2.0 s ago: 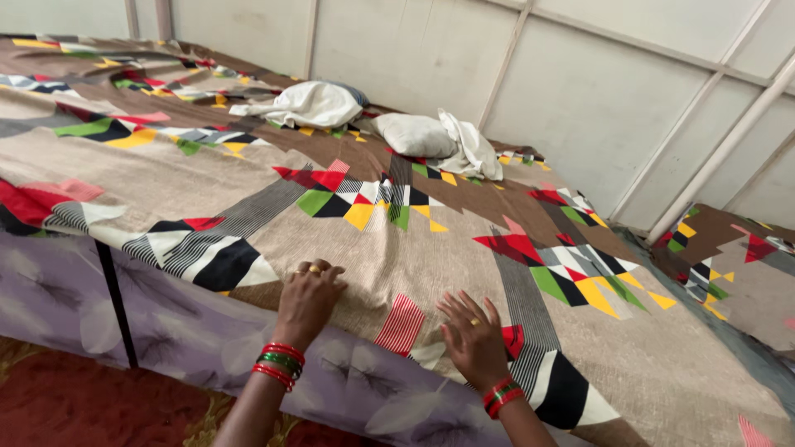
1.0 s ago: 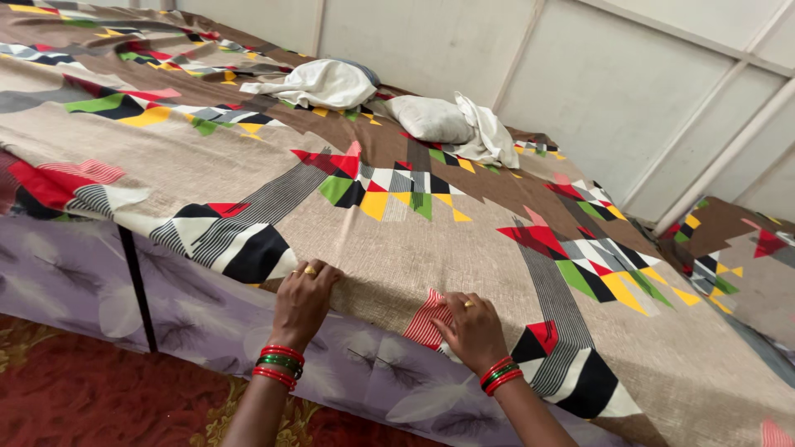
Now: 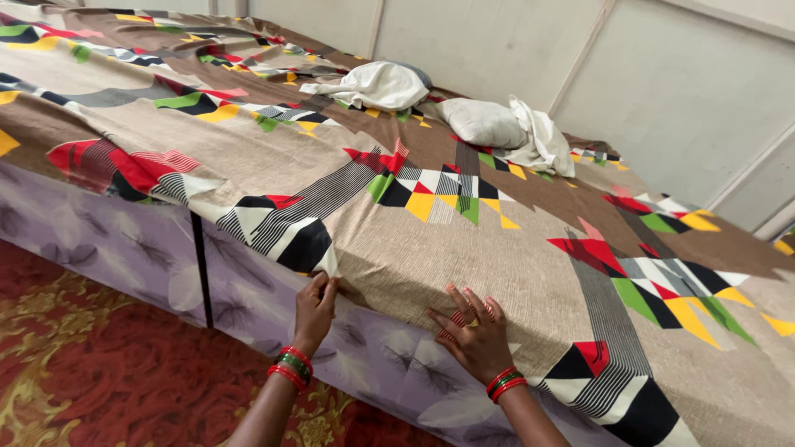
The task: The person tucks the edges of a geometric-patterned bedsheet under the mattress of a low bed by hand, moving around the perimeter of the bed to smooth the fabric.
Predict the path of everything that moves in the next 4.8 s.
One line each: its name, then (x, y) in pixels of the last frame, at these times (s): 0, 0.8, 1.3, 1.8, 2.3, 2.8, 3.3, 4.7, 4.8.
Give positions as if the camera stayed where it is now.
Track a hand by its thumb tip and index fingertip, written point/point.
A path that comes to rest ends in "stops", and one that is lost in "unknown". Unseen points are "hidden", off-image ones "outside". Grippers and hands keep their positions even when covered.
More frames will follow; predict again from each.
geometric-patterned brown bedsheet: (360, 171) (363, 173) (356, 175) (357, 173) (359, 179) (369, 180) (353, 187) (361, 175) (364, 180)
left hand: (335, 278)/(335, 293) (319, 260)/(314, 283) (310, 255)/(308, 267) (301, 267)/(303, 275) (340, 287)/(339, 305) (353, 305)/(354, 333) (368, 324)/(363, 351) (463, 355)/(466, 369) (497, 372)/(499, 379)
right hand: (434, 339)/(430, 311) (436, 339)/(436, 318) (432, 336)/(437, 319) (434, 337)/(434, 318) (435, 340)/(434, 321) (463, 379)/(447, 330) (488, 381)/(476, 351) (584, 384)/(573, 376) (582, 381)/(571, 373)

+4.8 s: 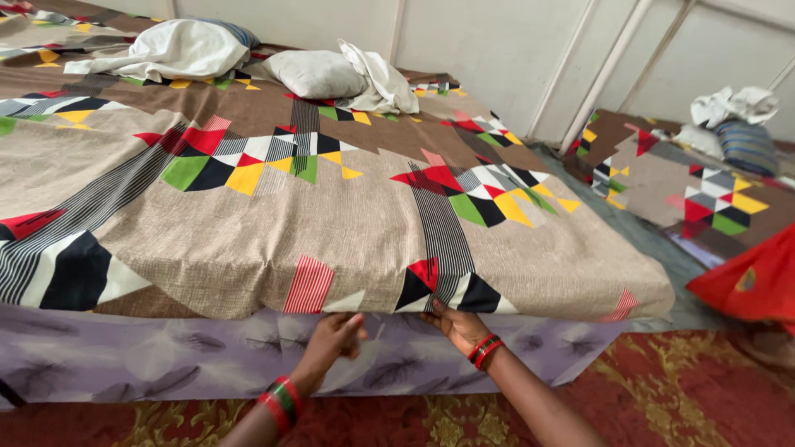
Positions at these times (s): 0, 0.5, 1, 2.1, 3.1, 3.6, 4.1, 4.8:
geometric-patterned brown bedsheet: (157, 154) (176, 147) (177, 148) (172, 142) (160, 143) (154, 137) (143, 140) (142, 139)
left hand: (357, 318)/(362, 324) (362, 295)/(368, 304) (365, 297)/(370, 303) (417, 309)/(442, 285) (407, 306)/(437, 289) (331, 301)/(363, 280) (318, 288)/(331, 282) (307, 291)/(298, 282)
right hand: (436, 302)/(428, 298) (461, 295)/(443, 302) (462, 294)/(453, 292) (502, 311)/(477, 319) (445, 328)/(436, 280) (406, 300)/(396, 271) (413, 287)/(394, 275) (361, 275)/(329, 266)

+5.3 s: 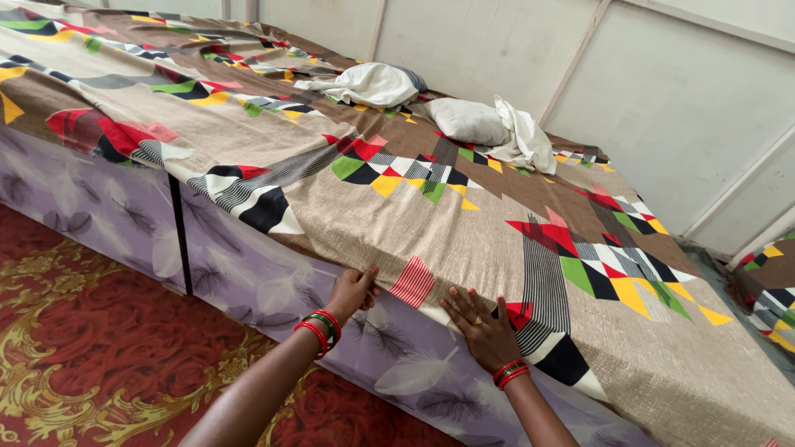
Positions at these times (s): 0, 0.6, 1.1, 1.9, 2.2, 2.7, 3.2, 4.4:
geometric-patterned brown bedsheet: (332, 154) (343, 161) (351, 155) (324, 153) (310, 161) (310, 155) (313, 155) (356, 156)
left hand: (375, 267)/(375, 291) (394, 294)/(385, 292) (421, 284)/(425, 254) (358, 277)/(380, 245) (357, 282)/(379, 248) (367, 274)/(377, 249) (367, 282)/(380, 248) (357, 278)/(363, 263)
right hand: (472, 317)/(443, 300) (472, 322)/(443, 306) (466, 325)/(444, 303) (505, 336)/(475, 320) (481, 352)/(471, 320) (464, 366)/(459, 317) (444, 352)/(458, 319) (388, 310)/(386, 283)

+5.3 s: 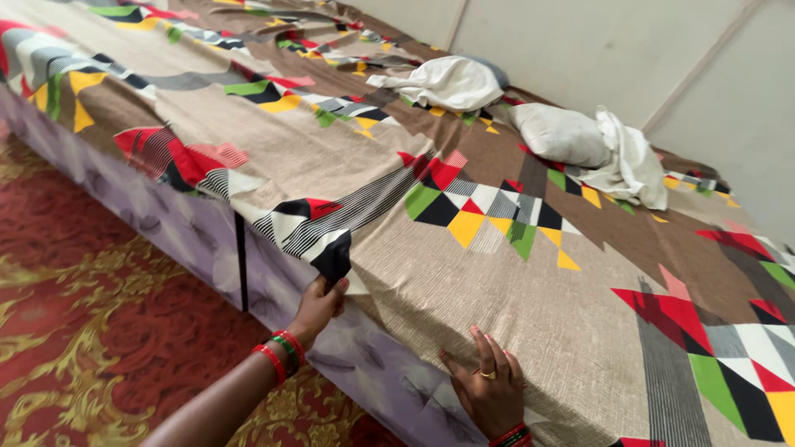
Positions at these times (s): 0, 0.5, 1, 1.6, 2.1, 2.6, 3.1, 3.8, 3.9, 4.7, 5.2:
geometric-patterned brown bedsheet: (405, 178) (385, 172) (374, 162) (362, 164) (368, 164) (376, 169) (380, 170) (378, 161) (375, 162) (392, 167) (400, 173)
left hand: (346, 276)/(344, 287) (319, 227)/(298, 212) (314, 225)/(303, 223) (305, 230)/(295, 230) (284, 221)/(284, 208) (274, 212)/(274, 208) (268, 198)/(262, 199) (259, 212)/(258, 219) (261, 212)/(258, 221) (277, 212)/(282, 216) (277, 226)/(284, 221)
right hand: (454, 370)/(443, 349) (445, 383)/(443, 360) (472, 395)/(482, 347) (356, 294)/(365, 254) (358, 299)/(366, 257) (361, 297)/(372, 256) (362, 304)/(364, 268) (368, 302)/(370, 265) (364, 307)/(367, 269) (383, 282)/(375, 285) (381, 290)/(359, 301)

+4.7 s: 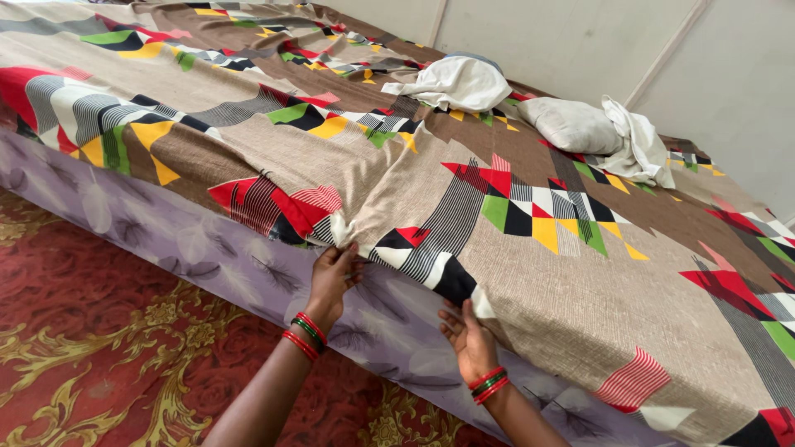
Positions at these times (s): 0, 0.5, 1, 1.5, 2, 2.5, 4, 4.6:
geometric-patterned brown bedsheet: (465, 189) (469, 193) (465, 189) (471, 195) (484, 190) (480, 199) (419, 172) (440, 187)
left hand: (353, 246)/(354, 248) (348, 259)/(353, 252) (344, 259)/(353, 257) (394, 284)/(398, 295) (387, 282)/(397, 288) (388, 292)/(391, 302) (274, 243)/(275, 228) (255, 267)/(257, 266)
right hand: (469, 303)/(453, 305) (464, 311)/(439, 323) (456, 320)/(446, 330) (456, 315)/(432, 326) (490, 314)/(452, 322) (471, 334)/(443, 340) (394, 280)/(379, 290) (396, 285)/(380, 301)

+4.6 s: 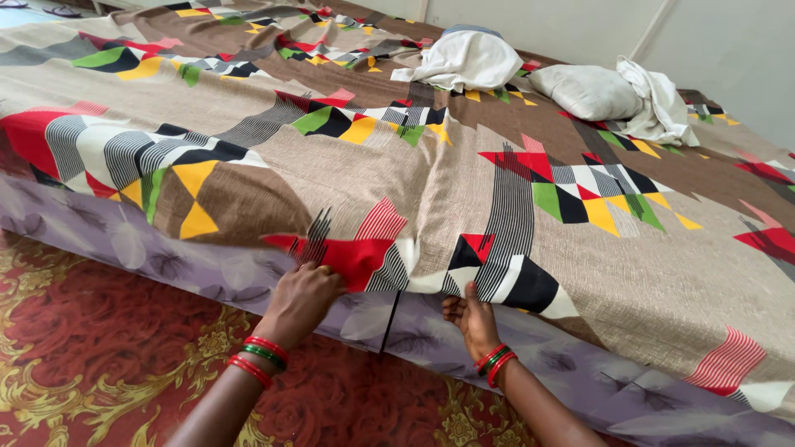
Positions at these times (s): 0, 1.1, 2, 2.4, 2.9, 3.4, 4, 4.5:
left hand: (340, 289)/(339, 285) (334, 256)/(342, 260) (352, 244)/(346, 228) (351, 252)/(346, 237) (348, 256)/(328, 267) (305, 233)/(291, 237) (276, 225)/(298, 221) (283, 234)/(288, 234)
right hand: (472, 283)/(453, 301) (466, 279)/(455, 286) (466, 274)/(448, 283) (413, 321)/(411, 333) (399, 288)/(392, 249) (396, 297)/(389, 258) (400, 299)/(388, 260) (394, 300)/(384, 265)

